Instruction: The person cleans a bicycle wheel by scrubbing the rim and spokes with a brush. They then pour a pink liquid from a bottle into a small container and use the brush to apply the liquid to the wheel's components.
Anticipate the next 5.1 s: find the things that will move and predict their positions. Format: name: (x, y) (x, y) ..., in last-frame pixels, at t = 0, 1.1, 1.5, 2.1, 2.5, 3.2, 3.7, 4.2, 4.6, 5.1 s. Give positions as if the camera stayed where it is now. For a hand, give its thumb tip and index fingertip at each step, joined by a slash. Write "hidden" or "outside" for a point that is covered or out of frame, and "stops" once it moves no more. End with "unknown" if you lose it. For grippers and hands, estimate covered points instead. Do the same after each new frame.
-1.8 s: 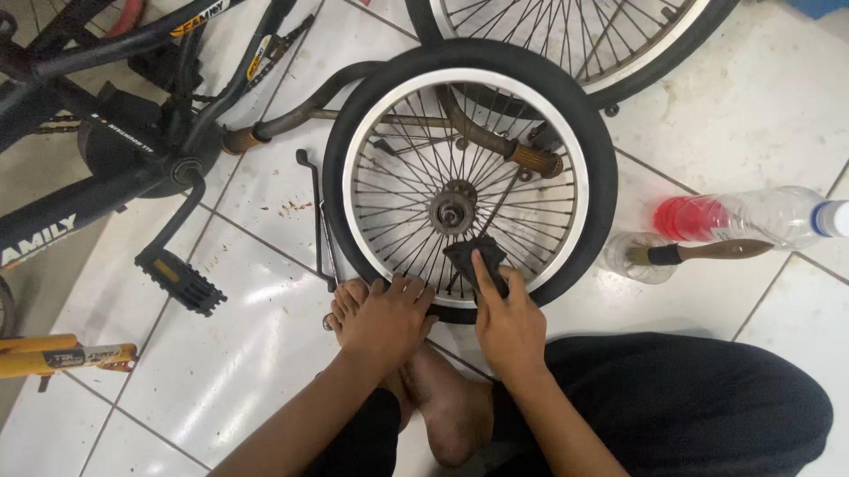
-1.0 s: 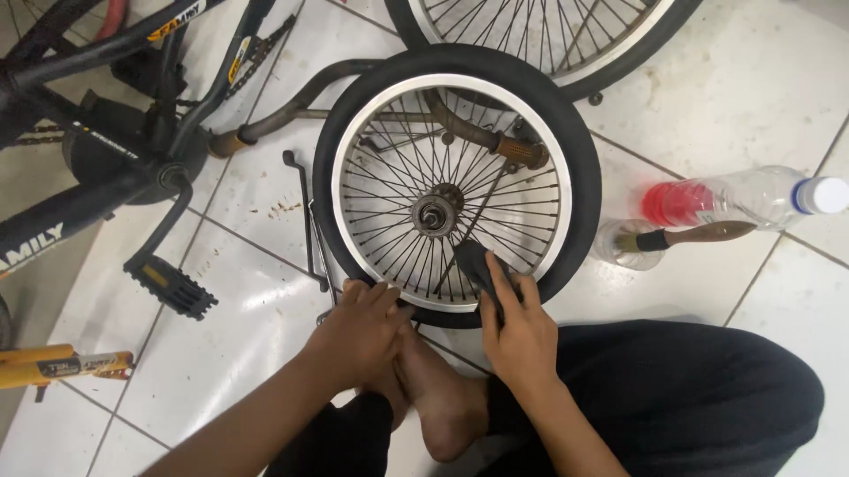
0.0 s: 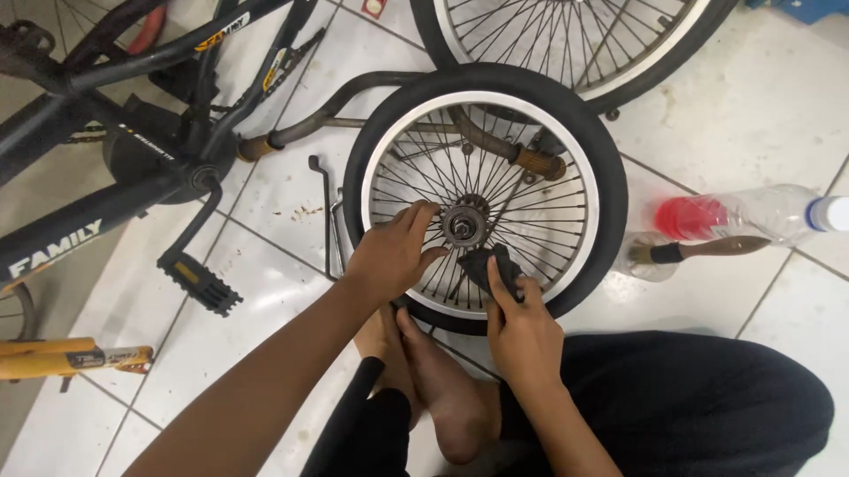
dark scrubbing cloth: (488, 268) (552, 281) (580, 239) (581, 238) (572, 257) (562, 178) (503, 119) (488, 108) (535, 130) (575, 225)
left hand: (444, 250)/(437, 212) (432, 264)/(438, 212) (432, 261)/(439, 211) (437, 259)/(440, 206) (432, 257)/(435, 207) (429, 257)/(433, 213) (429, 263)/(428, 221) (410, 238)/(427, 221) (393, 241)/(430, 222) (424, 257)/(431, 215)
right hand: (498, 298)/(487, 260) (541, 317)/(552, 276) (573, 278)/(593, 233) (572, 276)/(591, 232) (566, 295)/(581, 249) (569, 218)/(569, 168) (505, 160)/(504, 112) (488, 152)/(492, 93) (544, 167)/(542, 115) (579, 266)/(584, 216)

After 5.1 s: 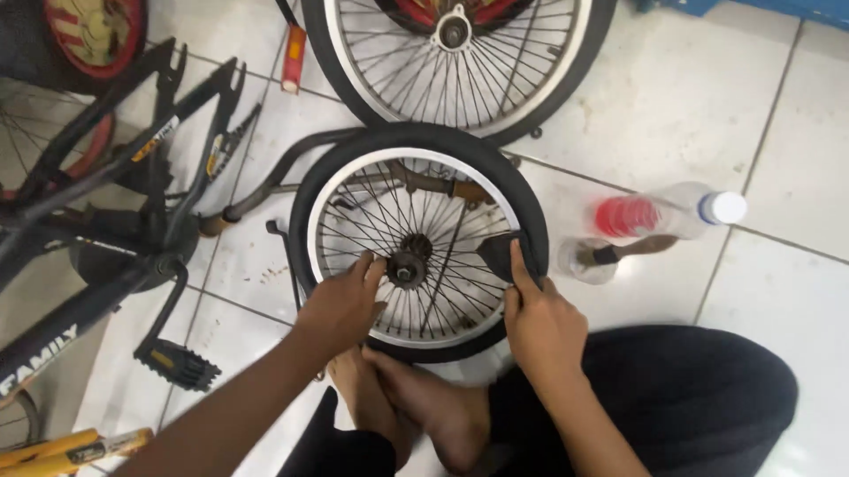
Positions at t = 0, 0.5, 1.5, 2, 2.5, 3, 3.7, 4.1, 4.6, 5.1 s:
dark scrubbing cloth: (505, 254) (487, 218) (503, 276) (491, 312) (491, 309) (472, 327) (462, 339) (470, 333) stops
right hand: (516, 291)/(512, 245) (496, 249)/(490, 203) (515, 303)/(511, 264) (493, 343)/(495, 303) (492, 340)/(498, 300) (479, 361)/(477, 321) (464, 357)/(463, 332) (462, 346)/(461, 336) (465, 337)/(467, 327) (466, 338)/(466, 324)

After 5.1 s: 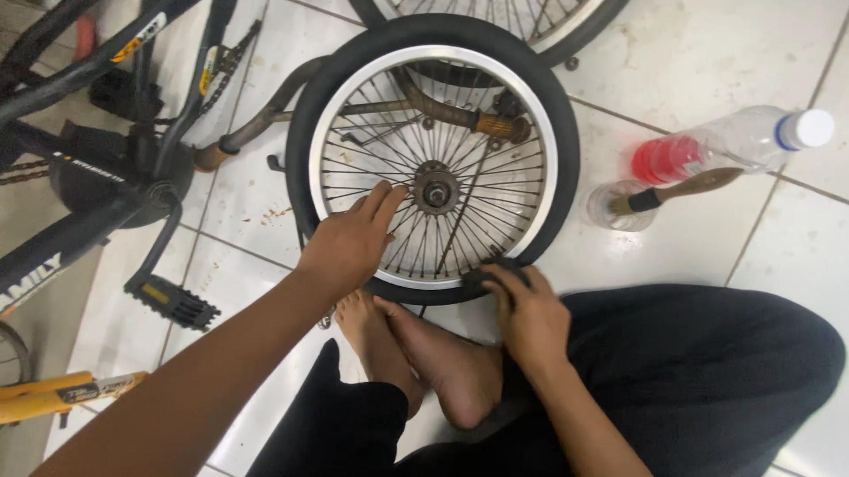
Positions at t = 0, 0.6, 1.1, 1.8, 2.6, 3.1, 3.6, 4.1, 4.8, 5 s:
dark scrubbing cloth: (494, 274) (473, 275) (462, 278) (468, 277) (469, 270) (488, 266) (460, 275) (477, 269) (494, 258) (458, 285)
left hand: (389, 237)/(401, 191) (333, 229)/(281, 178) (333, 224)/(282, 184) (351, 250)/(303, 227) (367, 254)/(320, 239) (357, 246)/(325, 251) (354, 251)/(326, 250) (377, 275)/(329, 289) (378, 290)/(380, 226) (371, 285)/(380, 226)
right hand: (485, 282)/(485, 267) (464, 287)/(463, 273) (457, 289)/(457, 273) (458, 290)/(464, 269) (464, 284)/(468, 262) (485, 281)/(480, 264) (453, 290)/(452, 274) (470, 282)/(468, 264) (489, 268)/(491, 250) (455, 296)/(455, 273)

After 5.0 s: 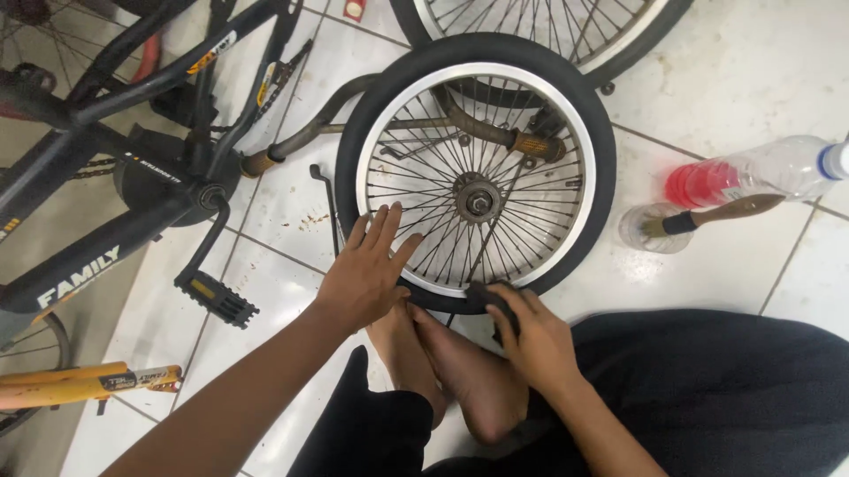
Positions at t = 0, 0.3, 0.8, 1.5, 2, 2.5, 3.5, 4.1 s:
dark scrubbing cloth: (492, 298) (503, 243) (482, 251) (513, 220) (445, 249) (370, 128) (427, 274) (484, 283)
left hand: (406, 293)/(419, 237) (408, 295)/(419, 238) (406, 294)/(417, 237) (408, 295)/(419, 238) (415, 280)/(414, 238) (364, 220)/(327, 176) (358, 244)/(331, 178) (379, 235)/(340, 191)
right hand: (489, 309)/(490, 286) (504, 255)/(506, 226) (482, 264)/(470, 243) (509, 230)/(502, 210) (445, 266)/(434, 247) (372, 148)/(365, 109) (447, 294)/(419, 270) (500, 305)/(475, 277)

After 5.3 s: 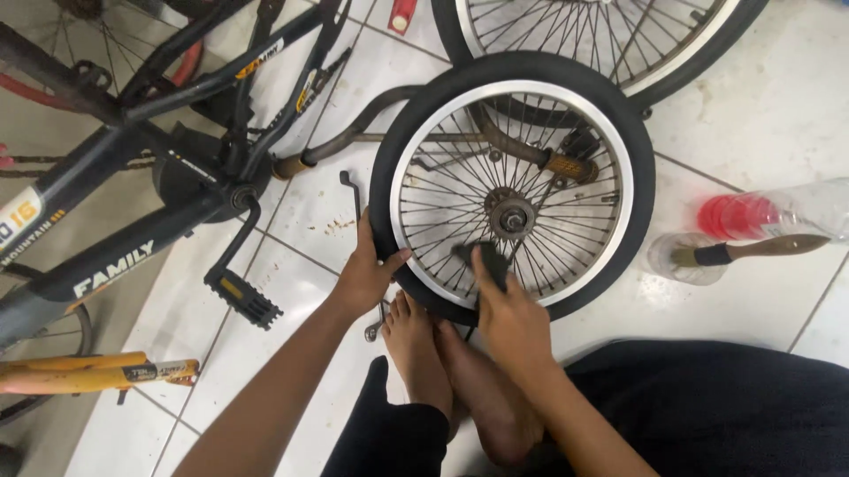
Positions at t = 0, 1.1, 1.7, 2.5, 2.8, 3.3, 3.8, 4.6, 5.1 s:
dark scrubbing cloth: (483, 261) (417, 165) (417, 133) (411, 236) (426, 262) (461, 301) (474, 301) (511, 306) (541, 305)
left hand: (405, 246)/(369, 206) (403, 247)/(369, 195) (402, 239)/(369, 192) (399, 256)/(373, 187) (375, 298)/(381, 321) (422, 315)/(400, 296) (424, 315)/(401, 294) (487, 330)/(497, 307) (482, 351)/(495, 332)
right hand: (484, 291)/(472, 253) (410, 199)/(411, 152) (407, 166)/(412, 113) (418, 257)/(395, 231) (433, 298)/(411, 257) (474, 331)/(453, 292) (490, 337)/(471, 293) (517, 332)/(505, 300) (536, 339)/(529, 299)

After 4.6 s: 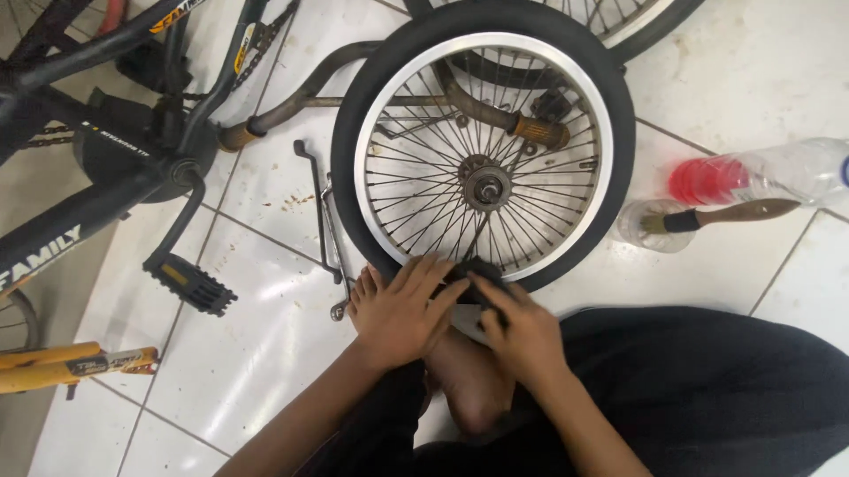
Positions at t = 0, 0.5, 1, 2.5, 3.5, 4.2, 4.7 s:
small bicycle wheel with black tire and silver rim: (483, 150) (480, 152) (475, 159) (474, 167) (479, 163) stops
dark scrubbing cloth: (478, 280) (509, 278) (546, 269) (535, 265) (538, 259) (514, 278) (516, 275)
left hand: (452, 306)/(462, 282) (449, 327)/(462, 307) (441, 328)/(461, 306) (441, 328)/(444, 312) (437, 328)/(445, 309) (440, 330)/(443, 310) (445, 328)/(442, 308)
right hand: (484, 306)/(471, 274) (504, 312)/(497, 272) (529, 306)/(538, 261) (537, 295)/(535, 253) (529, 296)/(542, 249) (508, 315)/(510, 270) (512, 310)/(511, 272)

